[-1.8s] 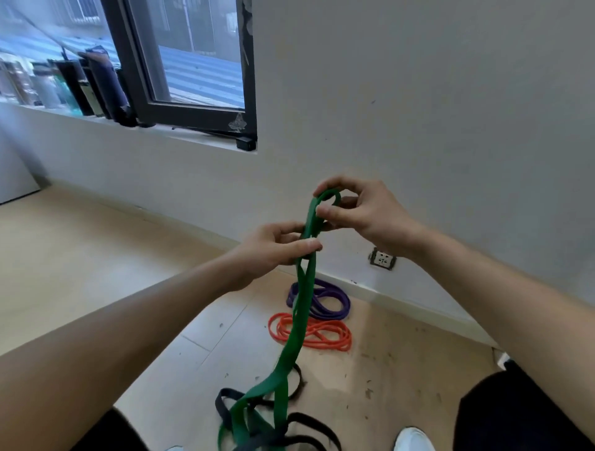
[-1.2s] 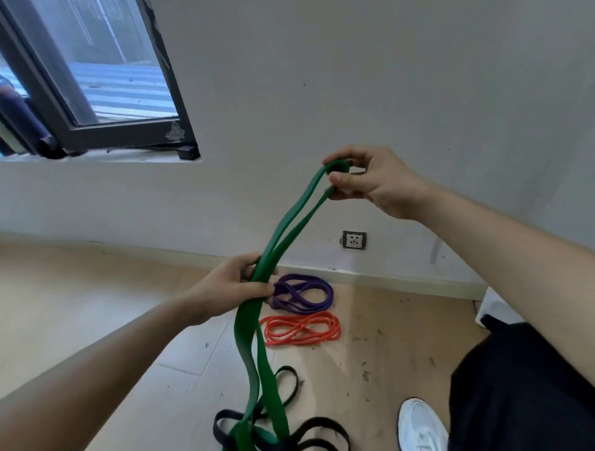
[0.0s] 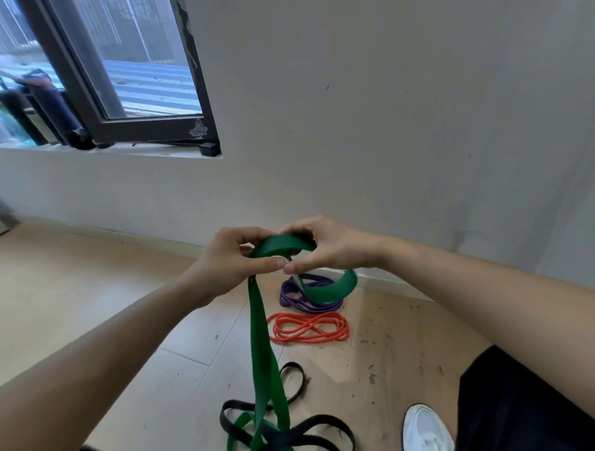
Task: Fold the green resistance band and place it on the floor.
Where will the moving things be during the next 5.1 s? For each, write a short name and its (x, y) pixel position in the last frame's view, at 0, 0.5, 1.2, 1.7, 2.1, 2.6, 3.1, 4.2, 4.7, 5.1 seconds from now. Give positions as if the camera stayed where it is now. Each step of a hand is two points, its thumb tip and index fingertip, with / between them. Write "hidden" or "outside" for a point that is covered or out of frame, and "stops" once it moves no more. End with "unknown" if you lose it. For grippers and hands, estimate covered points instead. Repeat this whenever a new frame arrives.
green resistance band: (258, 316) (290, 283) (264, 281) (300, 325) (262, 315) (294, 248) (254, 299) (285, 265) (297, 278) (326, 286)
left hand: (286, 262)/(285, 240) (298, 316)/(302, 297) (267, 255)/(275, 240) (281, 239)/(291, 219) (277, 253)/(273, 219) (297, 294)/(302, 275) (247, 233)/(259, 212) (282, 294)/(282, 261) (292, 336)/(288, 322) (291, 325)/(290, 295)
right hand: (284, 269)/(277, 243) (315, 227)/(308, 214) (367, 230)/(359, 218) (307, 276)/(295, 265) (283, 245)/(281, 233) (328, 171)/(326, 171) (347, 271)/(340, 263) (302, 292)/(295, 272) (306, 279)/(304, 273) (350, 314)/(351, 302)

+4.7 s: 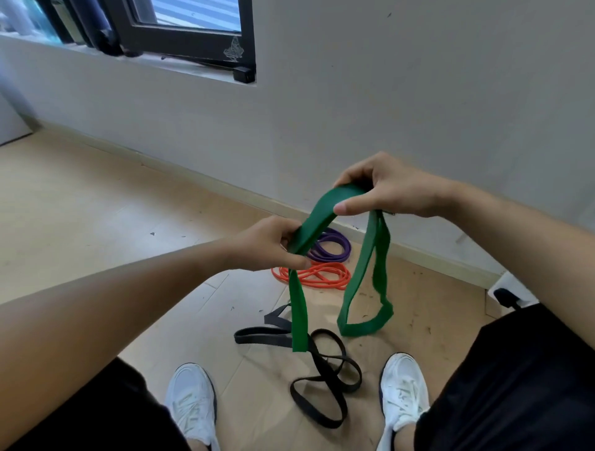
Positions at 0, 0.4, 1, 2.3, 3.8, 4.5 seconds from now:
green resistance band: (325, 209) (352, 222) (361, 268) (350, 277) (338, 292) (355, 293)
black resistance band: (321, 364) (321, 364) (321, 364) (287, 339) (241, 322) (306, 316)
left hand: (310, 263)/(307, 251) (311, 251)/(314, 225) (293, 286)/(301, 263) (286, 313)/(282, 308) (233, 316)/(227, 300) (309, 327)/(309, 306)
right hand: (337, 209)/(334, 204) (371, 251)/(373, 241) (326, 228)/(325, 220) (344, 236)/(344, 227) (329, 241)/(335, 230) (358, 257)/(350, 245)

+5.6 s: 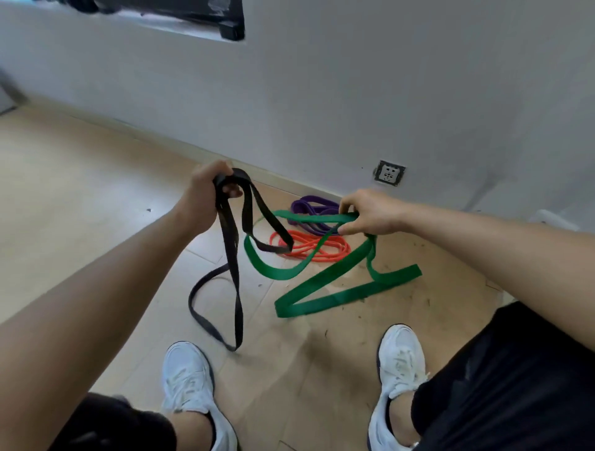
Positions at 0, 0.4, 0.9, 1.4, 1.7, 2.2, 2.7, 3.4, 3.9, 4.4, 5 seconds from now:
green resistance band: (339, 267) (337, 285) (326, 276) (336, 245) (336, 225) (318, 81) (280, 107) (326, 141) (307, 147) (347, 127) (327, 106)
black resistance band: (231, 246) (248, 268) (227, 327) (235, 255) stops
left hand: (234, 173)/(230, 181) (245, 185)/(259, 201) (256, 278)/(245, 282) (317, 204)/(313, 191) (316, 154)/(314, 142) (256, 82)/(255, 80) (302, 70)/(308, 68) (301, 51)/(303, 47) (331, 92)/(325, 66) (373, 139)/(355, 116) (334, 129)/(333, 105)
right hand: (335, 230)/(340, 219) (330, 249)/(335, 236) (321, 241)/(324, 229) (320, 194)/(319, 174) (325, 187)/(321, 168) (350, 135)/(349, 118) (326, 39)/(320, 22) (332, 90)/(328, 70) (339, 29)/(340, 2) outside (452, 64)/(440, 46)

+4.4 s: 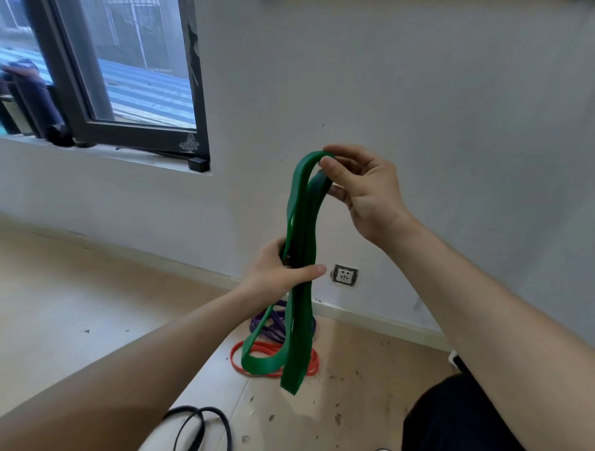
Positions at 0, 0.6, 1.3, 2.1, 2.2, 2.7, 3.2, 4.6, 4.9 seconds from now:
green resistance band: (301, 260) (282, 240) (282, 254) (287, 263) (289, 263) (289, 244) (285, 251) (292, 303) (295, 247)
left hand: (324, 267)/(308, 245) (290, 259)/(288, 240) (286, 274)/(288, 254) (301, 276)/(297, 252) (304, 279)/(300, 257) (290, 267)/(294, 250) (275, 262)/(278, 246) (293, 262)/(284, 232) (289, 269)/(278, 240)
right hand: (324, 165)/(325, 155) (375, 210)/(365, 195) (294, 265)/(290, 255) (313, 225)/(309, 213) (320, 221)/(314, 209) (302, 264)/(296, 240) (293, 269)/(291, 258) (294, 270)/(287, 250) (295, 256)/(284, 228)

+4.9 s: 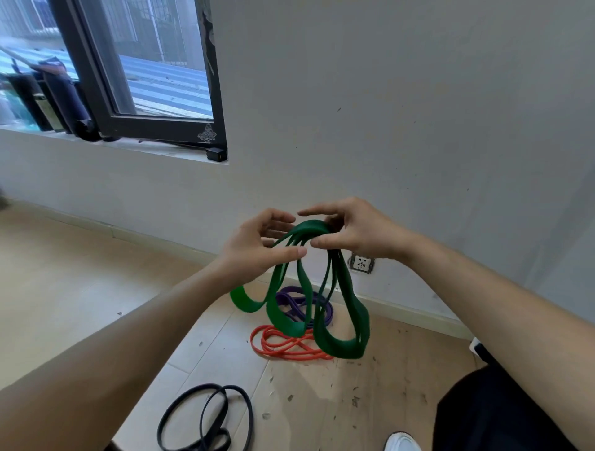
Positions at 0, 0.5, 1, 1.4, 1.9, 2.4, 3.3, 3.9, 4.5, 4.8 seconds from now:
green resistance band: (311, 231) (316, 266) (300, 254) (289, 266) (296, 319) (317, 370) (309, 381) (312, 395) (305, 395) (307, 398)
left hand: (305, 252)/(294, 224) (344, 282)/(298, 226) (307, 260)/(297, 234) (290, 262)/(294, 243) (295, 318)/(305, 305) (309, 368)/(314, 359) (289, 398)/(284, 378) (300, 441)/(290, 423) (285, 430)/(277, 410) (290, 442)/(279, 404)
right hand: (311, 239)/(300, 212) (323, 219)/(322, 202) (334, 214)/(332, 195) (330, 256)/(316, 226) (333, 324)/(328, 313) (335, 371)/(330, 362) (339, 390)/(334, 361) (339, 397)/(334, 362) (342, 401)/(348, 396) (342, 401)/(347, 390)

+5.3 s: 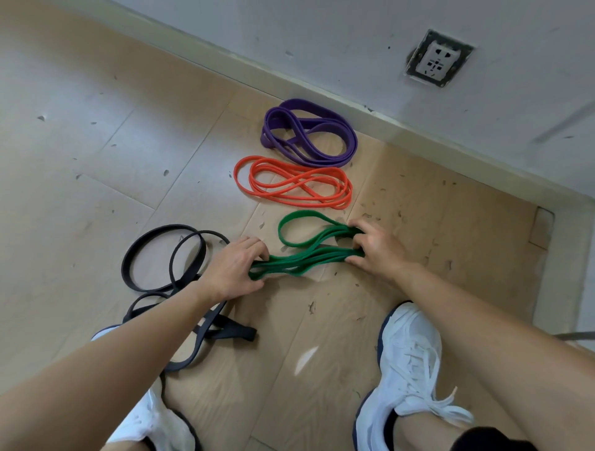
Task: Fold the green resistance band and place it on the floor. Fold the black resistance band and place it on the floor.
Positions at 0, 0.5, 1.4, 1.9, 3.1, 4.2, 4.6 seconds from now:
green resistance band: (310, 251) (307, 233) (310, 230) (298, 230) (292, 280) stops
black resistance band: (183, 282) (183, 282) (183, 282) (183, 282) (103, 352) outside (23, 118)
left hand: (263, 279)/(262, 260) (268, 248)/(271, 220) (282, 244)/(273, 215) (241, 264)/(238, 232) outside unknown
right hand: (347, 261)/(356, 250) (349, 248)/(351, 212) (352, 245)/(353, 229) (310, 264)/(309, 249) (60, 245)/(89, 236) unknown

